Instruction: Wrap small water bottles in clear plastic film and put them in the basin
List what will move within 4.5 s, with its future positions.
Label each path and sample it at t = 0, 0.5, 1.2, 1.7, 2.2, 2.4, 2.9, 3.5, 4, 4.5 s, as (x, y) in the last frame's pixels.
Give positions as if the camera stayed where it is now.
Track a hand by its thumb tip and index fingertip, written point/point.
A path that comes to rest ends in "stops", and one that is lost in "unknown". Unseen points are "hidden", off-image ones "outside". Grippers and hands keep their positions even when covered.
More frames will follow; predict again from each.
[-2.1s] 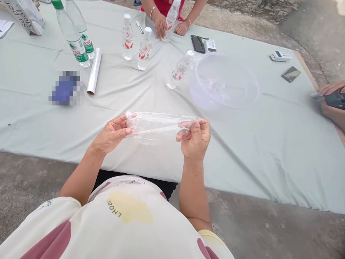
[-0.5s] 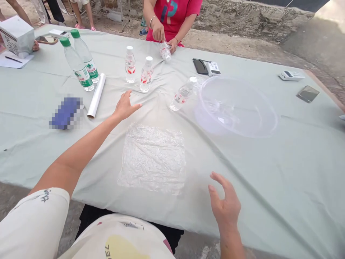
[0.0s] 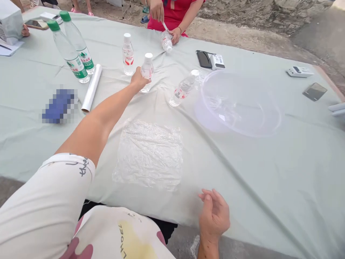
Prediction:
small red-label water bottle: (147, 73) (137, 141) (127, 152) (131, 150) (144, 150) (152, 150) (163, 156) (182, 161) (195, 176) (206, 173)
clear plastic film sheet: (149, 155) (149, 155) (149, 155) (148, 156) (156, 158) (162, 156) (165, 155) (182, 161) (195, 180) (204, 177)
left hand: (148, 81)/(144, 71) (143, 143)/(134, 141) (114, 168)/(109, 168) (115, 173)/(118, 174) (146, 180)/(147, 179) (160, 188)/(160, 180) (181, 202)/(188, 186) (165, 219)/(164, 215) (174, 207)/(172, 207) (181, 203)/(178, 208)
right hand: (207, 197)/(211, 189) (146, 166)/(155, 149) (127, 148)/(129, 138) (126, 132)/(123, 135) (150, 139)/(146, 137) (162, 142)/(159, 144) (158, 146)/(169, 139) (196, 158)/(203, 148) (186, 142)/(187, 139) (209, 150)/(208, 147)

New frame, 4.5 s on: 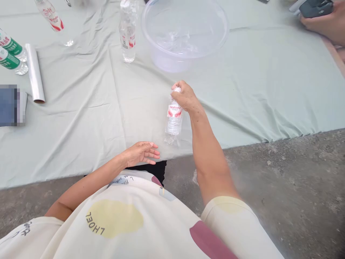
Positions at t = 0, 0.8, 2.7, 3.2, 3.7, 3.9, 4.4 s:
small red-label water bottle: (175, 114) (123, 137) (94, 35) stops
clear plastic film sheet: (174, 117) (123, 137) (94, 33) stops
clear plastic film sheet: hidden hidden (174, 35) (178, 26) (208, 2) (156, 70) (121, 115)
left hand: (155, 142)/(157, 149) (119, 120)/(130, 128) (116, 113)/(120, 108) (116, 113)/(121, 109) (118, 113)/(121, 113) (118, 107)/(118, 100) (108, 123)/(108, 126)
right hand: (170, 92)/(170, 90) (110, 141)/(92, 139) (171, 41)/(168, 39) (179, 30)/(176, 27) outside/(211, 3) (154, 50)/(158, 62) (145, 91)/(149, 92)

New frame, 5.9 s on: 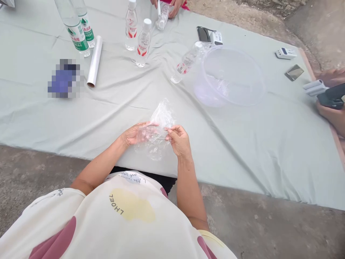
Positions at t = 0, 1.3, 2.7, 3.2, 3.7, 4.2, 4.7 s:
small red-label water bottle: (143, 44) (143, 44) (150, 39) (150, 121) (139, 123) (135, 123) (132, 123)
clear plastic film sheet: (158, 129) (154, 125) (153, 124) (153, 120) (152, 125) stops
left hand: (151, 120)/(156, 126) (127, 118)/(132, 112) (136, 146)/(147, 118) (138, 145)/(143, 114) (124, 137)/(118, 128) (124, 136)/(124, 139) (125, 141)/(126, 135)
right hand: (168, 130)/(172, 130) (178, 129)/(176, 124) (143, 49)/(147, 47) (153, 112)/(148, 121) (135, 117)/(143, 125) (132, 116)/(144, 112) (136, 106)/(125, 106)

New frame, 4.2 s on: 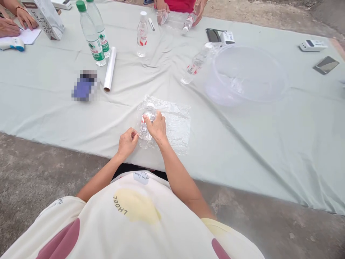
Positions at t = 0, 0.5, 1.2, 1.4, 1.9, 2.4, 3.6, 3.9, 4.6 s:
small red-label water bottle: (147, 122) (145, 123) (147, 124) (155, 126) (170, 123) (178, 124) (189, 120) (172, 123) (174, 111)
clear plastic film sheet: (164, 125) (164, 126) (164, 131) (168, 129) (177, 124) (178, 122) (195, 117) (180, 115) (174, 111)
left hand: (137, 135)/(137, 138) (138, 140)/(138, 135) (138, 141)/(139, 141) (148, 143)/(152, 145) (181, 156)/(182, 147) (191, 168)/(200, 159) (171, 116)/(181, 121) (163, 120)/(162, 122) (158, 112)/(169, 112)
right hand: (144, 116)/(155, 113) (148, 107)/(137, 107) (149, 108)/(145, 112) (158, 111)/(153, 113) (180, 117)/(179, 114) (172, 118)/(176, 110) (185, 124)/(196, 112) (219, 126)/(219, 119) (173, 95)/(178, 95)

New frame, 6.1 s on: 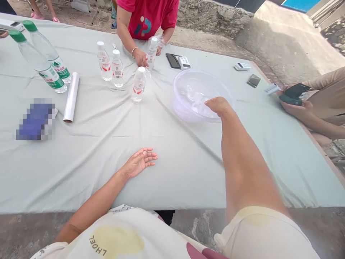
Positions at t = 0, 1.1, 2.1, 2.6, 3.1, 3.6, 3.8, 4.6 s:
clear plastic film sheet: (200, 103) (142, 162) (150, 165) (141, 178) (152, 171) (149, 165) (148, 161) (146, 154)
left hand: (147, 152)/(152, 150) (116, 155)/(107, 156) (118, 161)/(114, 159) (111, 187)/(114, 174) (135, 165)/(131, 160) (136, 186)/(129, 166) (129, 184)/(129, 163) (149, 170)/(147, 172)
right hand: (206, 96)/(208, 100) (170, 170)/(171, 167) (182, 150)/(177, 147) (146, 181)/(142, 176) (146, 182)/(139, 169) (130, 173)/(132, 147) (129, 166)/(133, 141) (133, 150)/(131, 134)

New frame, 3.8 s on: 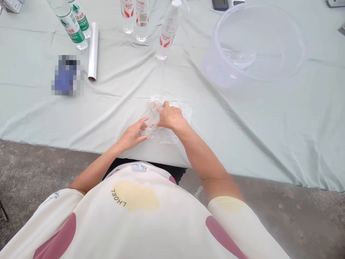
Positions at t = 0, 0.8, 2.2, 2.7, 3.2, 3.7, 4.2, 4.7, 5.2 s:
small red-label water bottle: (142, 18) (142, 18) hidden (159, 126) (150, 109) (143, 112) (144, 114) (147, 113) (161, 111)
clear plastic film sheet: (169, 119) (168, 113) (157, 118) (162, 114) (159, 117) (158, 115) (161, 119) (163, 122) (170, 121)
left hand: (149, 138)/(149, 121) (171, 124)/(169, 125) (134, 137)/(139, 107) (133, 138)/(138, 107) (134, 138)/(139, 107) (135, 122)/(127, 116) (132, 129)/(131, 132) (148, 133)/(152, 135) (174, 145)/(174, 136)
right hand: (148, 126)/(153, 103) (153, 112)/(152, 97) unknown

